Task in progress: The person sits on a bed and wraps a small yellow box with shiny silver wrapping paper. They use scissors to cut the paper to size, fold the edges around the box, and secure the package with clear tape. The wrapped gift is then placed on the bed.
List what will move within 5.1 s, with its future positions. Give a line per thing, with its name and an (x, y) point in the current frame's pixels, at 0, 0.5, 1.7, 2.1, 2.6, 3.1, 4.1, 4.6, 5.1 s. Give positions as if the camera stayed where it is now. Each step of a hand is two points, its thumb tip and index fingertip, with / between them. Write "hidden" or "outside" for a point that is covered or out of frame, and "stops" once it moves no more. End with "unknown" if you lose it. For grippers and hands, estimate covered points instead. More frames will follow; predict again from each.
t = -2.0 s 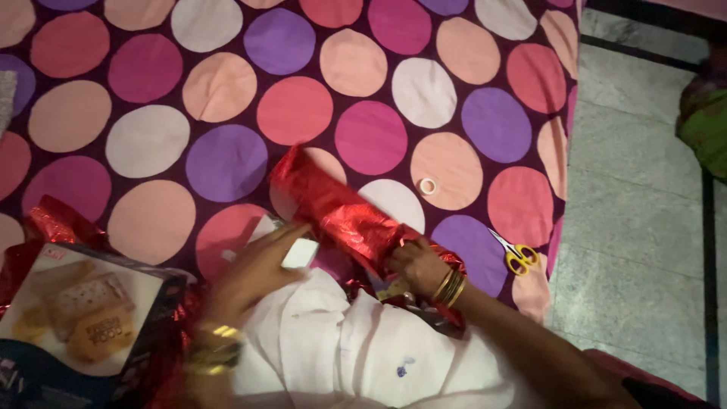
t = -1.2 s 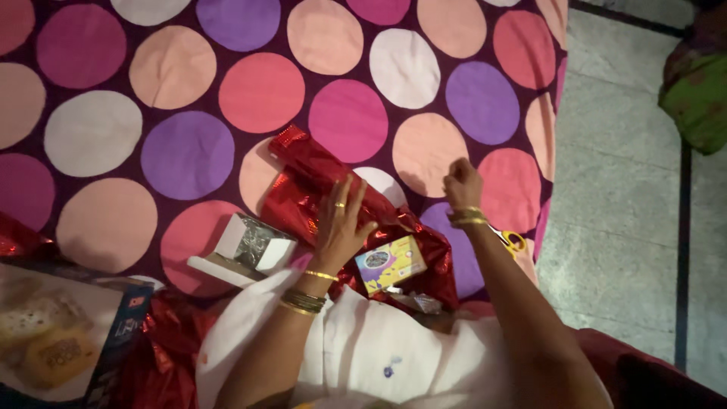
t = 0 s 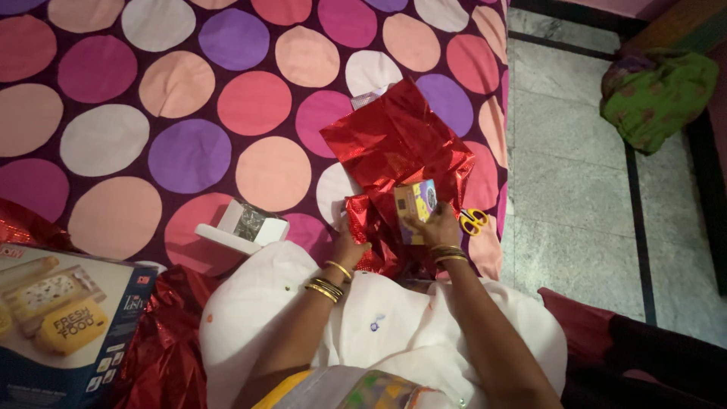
red and silver foil wrapping paper: (395, 159) (395, 159) (410, 173) (441, 173) (438, 175) (442, 176) (429, 173) (429, 188) (434, 195)
small yellow box: (417, 209) (403, 219) (400, 182) (543, 196) (475, 189) (378, 200) (362, 157) (377, 168) hidden
left hand: (370, 241)/(348, 209) (360, 227)/(345, 197) (348, 228)/(350, 213) (339, 208)/(335, 191) (337, 198)/(335, 195) (342, 169)/(337, 180) (338, 123)/(339, 119) (349, 180)/(352, 173) (348, 198)/(353, 197)
right hand: (407, 219)/(431, 207) (410, 221)/(403, 221) (390, 190)/(421, 182) (540, 189)/(545, 206) (476, 198)/(500, 184) (381, 227)/(389, 191) (369, 186)/(367, 146) (403, 134)/(393, 125) (426, 182)/(423, 175)

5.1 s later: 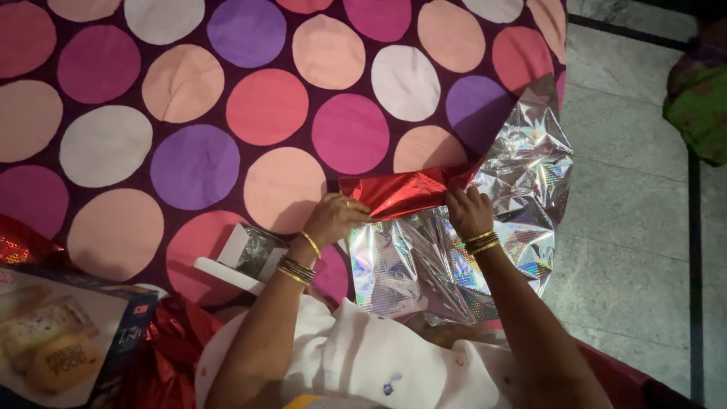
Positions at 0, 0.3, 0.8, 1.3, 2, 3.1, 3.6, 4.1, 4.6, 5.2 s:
red and silver foil wrapping paper: (460, 222) (455, 220) (465, 223) (473, 228) (436, 192) (418, 159) (407, 157) (404, 158) (398, 157) (380, 158)
yellow-handled scissors: (511, 275) (511, 275) (511, 275) (511, 275) (511, 275) (511, 275) (511, 275) (506, 263) (503, 299) (435, 333)
left hand: (361, 222)/(366, 221) (359, 228)/(364, 230) (362, 241)/(366, 240) (394, 252)/(393, 229) (366, 237)/(341, 230) (365, 231)/(326, 215) (364, 229)/(329, 220) (372, 236)/(323, 216) (362, 232)/(347, 218) (376, 275)/(372, 275)
right hand: (450, 202)/(447, 194) (447, 210)/(442, 199) (447, 218)/(452, 207) (440, 226)/(454, 220) (421, 213)/(422, 188) (484, 188)/(498, 183) (452, 257)/(456, 252) (498, 252)/(510, 247) (492, 266)/(492, 266) (413, 305)/(419, 296)

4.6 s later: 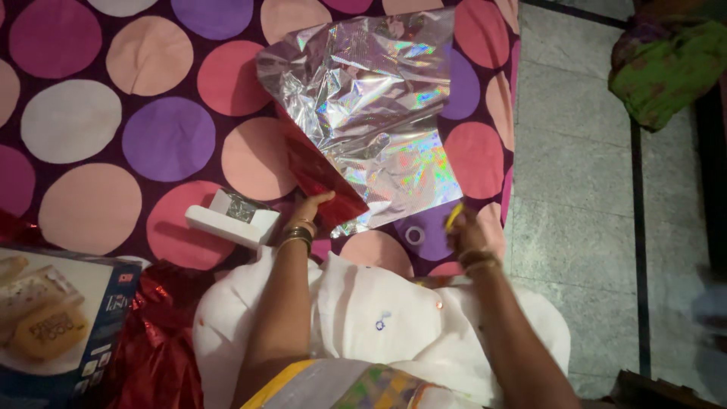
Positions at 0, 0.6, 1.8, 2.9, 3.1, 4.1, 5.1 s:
red and silver foil wrapping paper: (363, 123) (346, 124) (336, 121) (332, 123) (330, 120) (332, 122) (337, 122)
yellow-handled scissors: (454, 216) (400, 260) (374, 231) (359, 221) (360, 224) stops
left hand: (332, 193)/(318, 184) (348, 236)/(344, 237) (371, 215)/(375, 223) (370, 210)/(369, 211) (368, 208)/(366, 209) (371, 214)/(371, 213) (376, 216)/(375, 219)
right hand: (453, 217)/(453, 218) (384, 260)/(389, 254) (385, 234)/(381, 238) (369, 224)/(370, 233) (373, 224)/(376, 239) (377, 226)/(379, 239) (376, 223)/(383, 240)

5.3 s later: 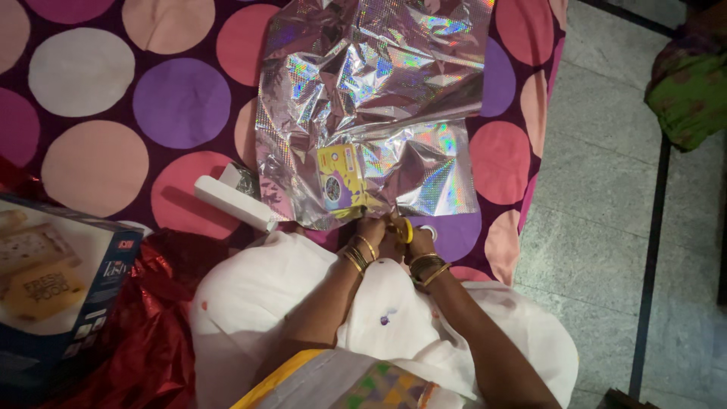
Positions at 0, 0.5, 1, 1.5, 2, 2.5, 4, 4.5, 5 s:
yellow-handled scissors: (403, 225) (407, 232) (418, 239) (415, 231) (408, 229) (402, 225) (395, 220) (406, 234) (410, 228)
left hand: (391, 212)/(393, 212) (390, 211)/(393, 212) (387, 203)/(391, 209) (382, 205)/(390, 205) (377, 204)/(391, 212) (377, 204)/(392, 213) (383, 209)/(390, 215) (383, 210)/(388, 206) (381, 203)/(397, 208)
right hand: (395, 216)/(398, 234) (396, 227)/(397, 241) (415, 250)/(418, 234) (418, 230)/(411, 233) (410, 225)/(407, 238) (404, 225)/(402, 228) (396, 218)/(396, 220) (409, 234)/(404, 238) (412, 226)/(407, 233)

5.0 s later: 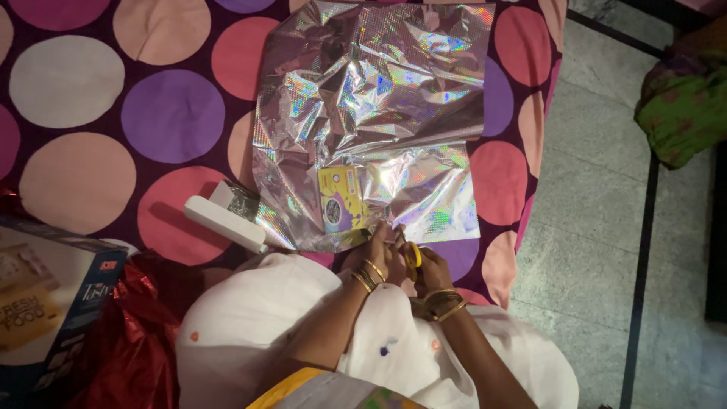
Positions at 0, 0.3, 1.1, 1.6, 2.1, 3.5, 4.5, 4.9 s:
red and silver foil wrapping paper: (369, 127) (368, 125) (369, 124) (370, 124) (373, 124) (382, 152) (384, 133) (383, 133)
small yellow box: (341, 199) (341, 199) (341, 199) (341, 199) (341, 199) (346, 209) (339, 186) (336, 177)
yellow-handled scissors: (411, 250) (407, 244) (402, 242) (401, 240) (400, 231) (444, 256) (482, 235) (432, 241)
left hand: (382, 222)/(398, 227) (378, 224)/(399, 231) (381, 225)/(400, 234) (381, 225)/(398, 231) (385, 223)/(394, 229) (339, 241)/(333, 216) (347, 219)/(356, 195) (393, 274)/(400, 248)
right hand: (413, 248)/(408, 254) (410, 246)/(405, 247) (405, 246)/(402, 245) (404, 241)/(401, 243) (401, 233)/(400, 237) (442, 260)/(439, 251) (476, 237)/(490, 235) (433, 239)/(437, 232)

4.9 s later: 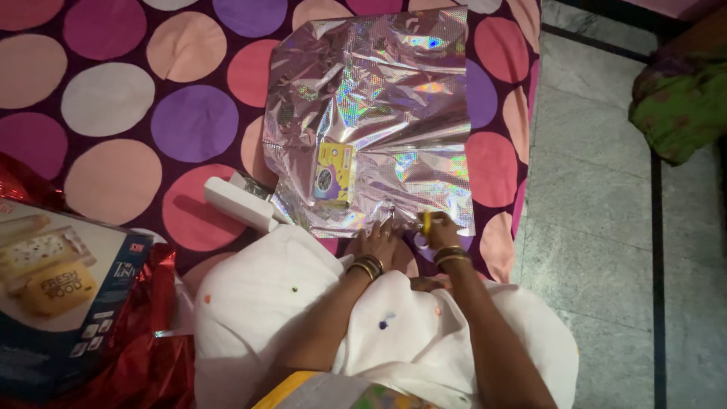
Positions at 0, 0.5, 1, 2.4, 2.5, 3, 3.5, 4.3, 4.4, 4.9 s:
yellow-handled scissors: (424, 222) (408, 226) (410, 227) (399, 212) (398, 213) (393, 210) (393, 214) (406, 237) (406, 231) (473, 212)
left hand: (390, 256)/(394, 232) (390, 259)/(395, 227) (371, 220)/(377, 225) (373, 214)/(382, 228) (370, 216)/(385, 225) (377, 218)/(392, 218) (381, 218)/(392, 218) (375, 209)/(381, 205) (374, 209)/(382, 205) (364, 216)/(369, 212)
right hand: (424, 219)/(428, 213) (412, 229)/(418, 229) (411, 227)/(410, 227) (399, 208)/(396, 221) (397, 208)/(395, 219) (390, 206)/(391, 215) (393, 213)/(393, 219) (408, 238)/(408, 230) (409, 234)/(408, 226) (458, 221)/(479, 216)

